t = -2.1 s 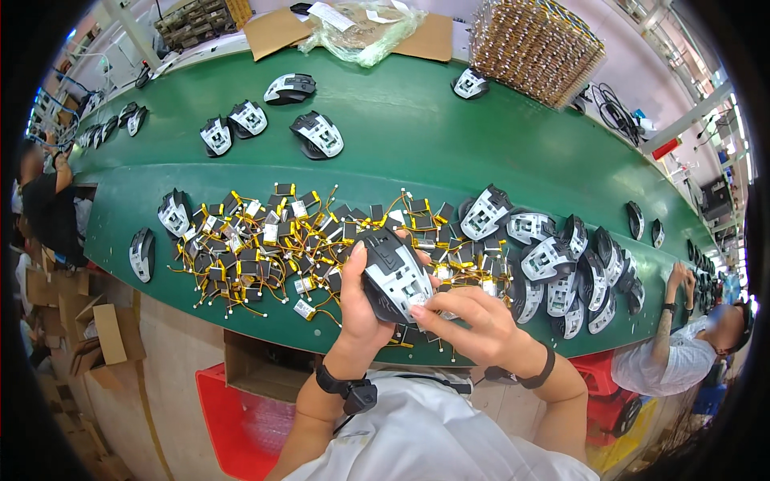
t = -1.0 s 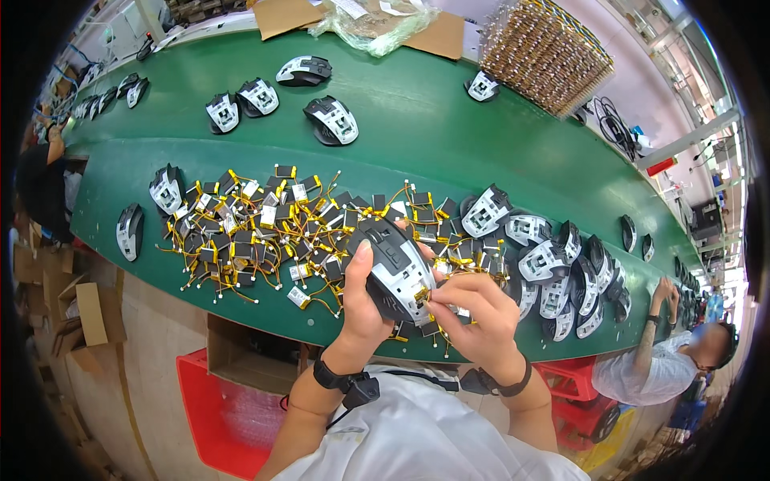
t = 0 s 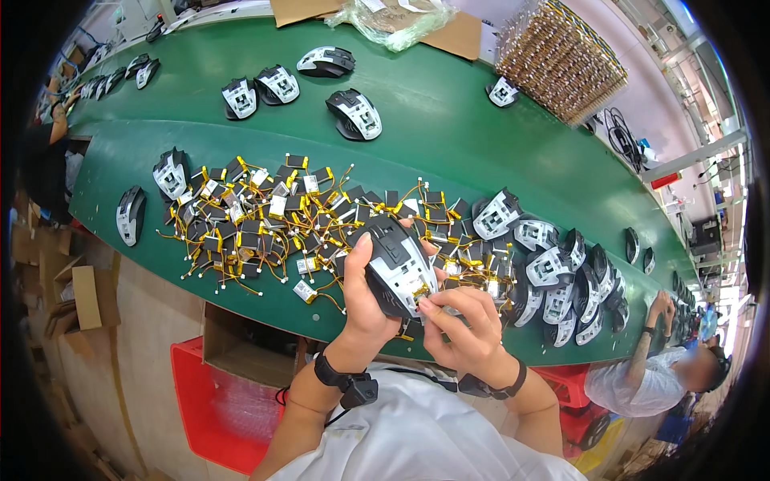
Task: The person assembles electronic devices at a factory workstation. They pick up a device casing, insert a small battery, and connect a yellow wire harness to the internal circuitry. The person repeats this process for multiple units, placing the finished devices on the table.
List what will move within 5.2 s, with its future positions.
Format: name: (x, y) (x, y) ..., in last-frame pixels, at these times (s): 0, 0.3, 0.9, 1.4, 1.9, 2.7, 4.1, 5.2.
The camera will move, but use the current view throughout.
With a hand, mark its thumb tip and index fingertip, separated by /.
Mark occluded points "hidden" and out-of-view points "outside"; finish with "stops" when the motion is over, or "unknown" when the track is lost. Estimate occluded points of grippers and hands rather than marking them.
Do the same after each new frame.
black and silver mouse casing: (396, 266) (418, 267) (525, 225) (615, 214) stops
black and silver mouse casing: (503, 91) (503, 91) (503, 91) (503, 91) (476, 112) (326, 240) (435, 247) (428, 253)
small battery with yellow wires: (421, 291) (431, 295) (475, 267) hidden hidden hidden hidden hidden
small battery with yellow wires: hidden hidden hidden hidden hidden hidden (506, 281) (470, 287)
left hand: (356, 235)/(409, 225) (369, 241)/(417, 228) (443, 174)/(484, 179) (511, 116)/(513, 83) (507, 118)/(514, 91) (273, 211)/(348, 192) (396, 240)/(423, 220) (420, 277)/(415, 223)
right hand: (434, 316)/(425, 302) (445, 317)/(435, 298) (484, 277)/(474, 213) (592, 214)/(591, 219) (592, 224)/(598, 223) (499, 270)/(504, 258) (513, 285)/(498, 276) (464, 294)/(465, 292)

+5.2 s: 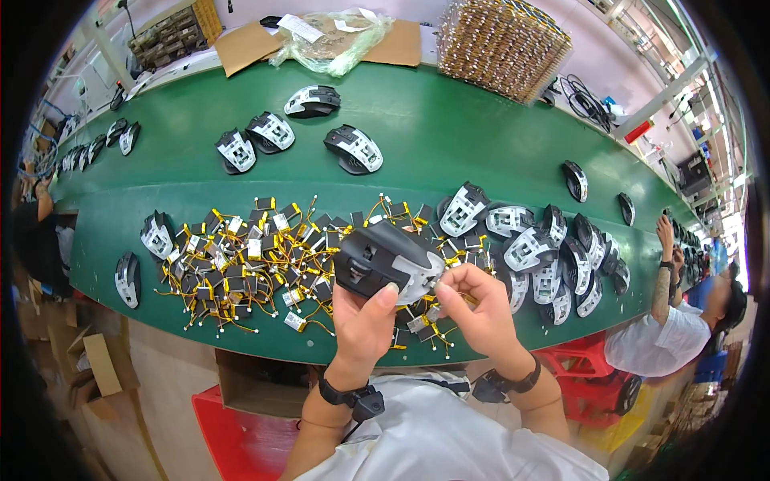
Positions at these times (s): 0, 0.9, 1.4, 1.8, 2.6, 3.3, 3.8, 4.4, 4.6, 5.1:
black and silver mouse casing: (387, 263) (383, 270) (381, 269) (391, 281) (397, 257) (396, 251) (422, 267) (415, 261) (411, 257) (389, 241)
small battery with yellow wires: (443, 286) (444, 278) (445, 284) (445, 285) (436, 273) (429, 272) (438, 302) (435, 287) (434, 282) (411, 259)
left hand: (385, 287)/(374, 238) (397, 301)/(370, 254) (381, 299)/(363, 245) (405, 313)/(373, 263) (379, 266)/(382, 241) (384, 262)/(382, 241) (418, 274)/(412, 243) (402, 256)/(405, 239) (400, 255)/(399, 239) (356, 233)/(371, 227)
right hand: (438, 294)/(439, 292) (421, 274)/(430, 270) (426, 283)/(423, 269) (426, 284)/(419, 273) (440, 285)/(438, 265) (432, 286)/(440, 269) (433, 307)/(460, 289) (449, 294)/(461, 283) (444, 287)/(455, 283) (418, 298)/(424, 277)

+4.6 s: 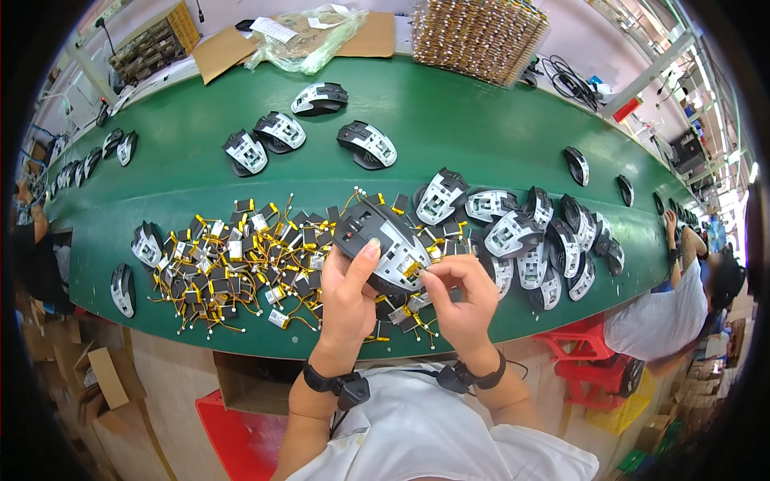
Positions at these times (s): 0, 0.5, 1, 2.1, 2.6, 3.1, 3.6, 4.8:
black and silver mouse casing: (381, 247) (374, 235) (394, 240) (438, 241) (524, 134) (547, 156) stops
black and silver mouse casing: (367, 144) (367, 144) (367, 144) (367, 144) (367, 144) (360, 162) (365, 129) (344, 256)
small battery with yellow wires: (411, 272) (386, 249) (398, 259) (411, 262) hidden hidden hidden hidden
small battery with yellow wires: hidden hidden hidden hidden hidden hidden (468, 286) (411, 282)
left hand: (372, 246)/(373, 230) (331, 226)/(347, 220) (356, 245)/(357, 218) (395, 222)/(388, 202) (425, 138)/(403, 109) (378, 162)/(378, 142) (383, 149)/(352, 112) (364, 263)/(329, 240)
right hand: (422, 276)/(433, 272) (397, 288)/(400, 267) (396, 297)/(406, 282) (417, 276)/(416, 218) (511, 155)/(522, 119) (495, 258)/(488, 239) (474, 283)/(470, 275) (394, 279)/(397, 276)

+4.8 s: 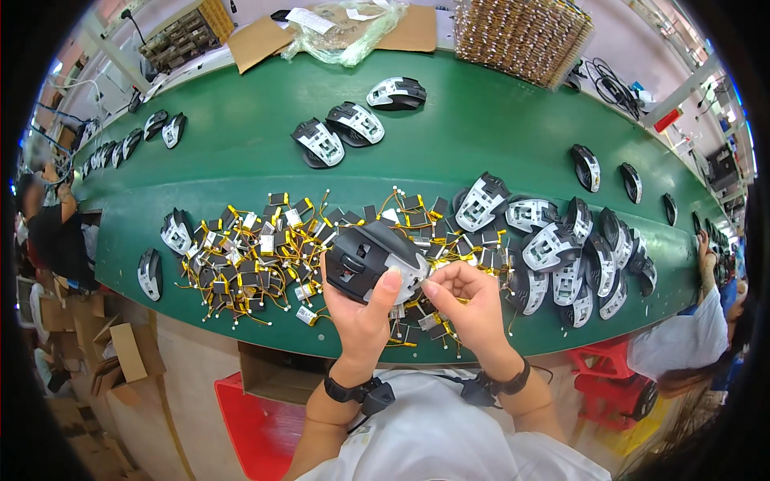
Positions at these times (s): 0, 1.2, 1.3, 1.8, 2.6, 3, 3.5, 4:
left hand: (396, 273)/(361, 245) (397, 272)/(371, 233) (397, 272)/(371, 233) (409, 274)/(366, 246) (393, 269)/(361, 230) (397, 274)/(365, 232) (402, 276)/(365, 242) (406, 278)/(370, 240)
right hand: (426, 288)/(429, 284) (420, 290)/(415, 274) (419, 289)/(414, 273) (416, 282)/(422, 275) (416, 287)/(411, 283) (422, 286)/(422, 281) (421, 291)/(424, 291) (420, 287)/(427, 286)

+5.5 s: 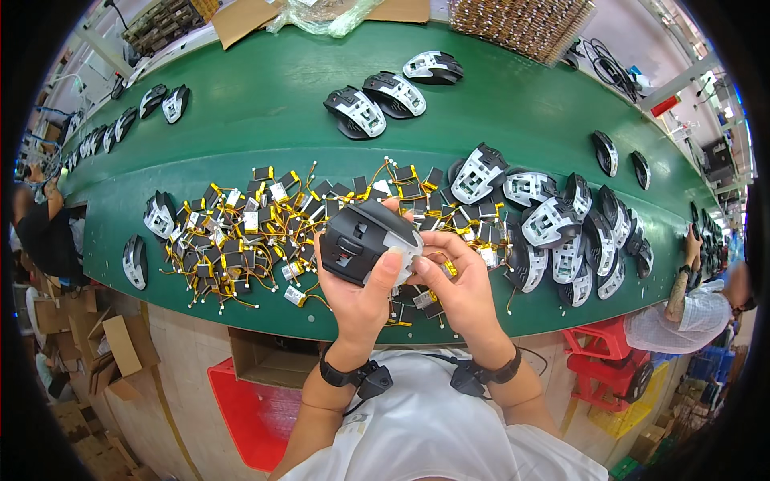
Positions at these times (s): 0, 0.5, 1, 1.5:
black and silver mouse casing: (369, 243) (373, 242) (371, 245) (360, 230)
left hand: (399, 254)/(363, 213) (399, 251)/(365, 209) (402, 254)/(364, 216) (374, 233)/(357, 191)
right hand: (415, 260)/(413, 242) (418, 262)/(417, 244) (415, 268)/(414, 248) (438, 264)/(445, 235)

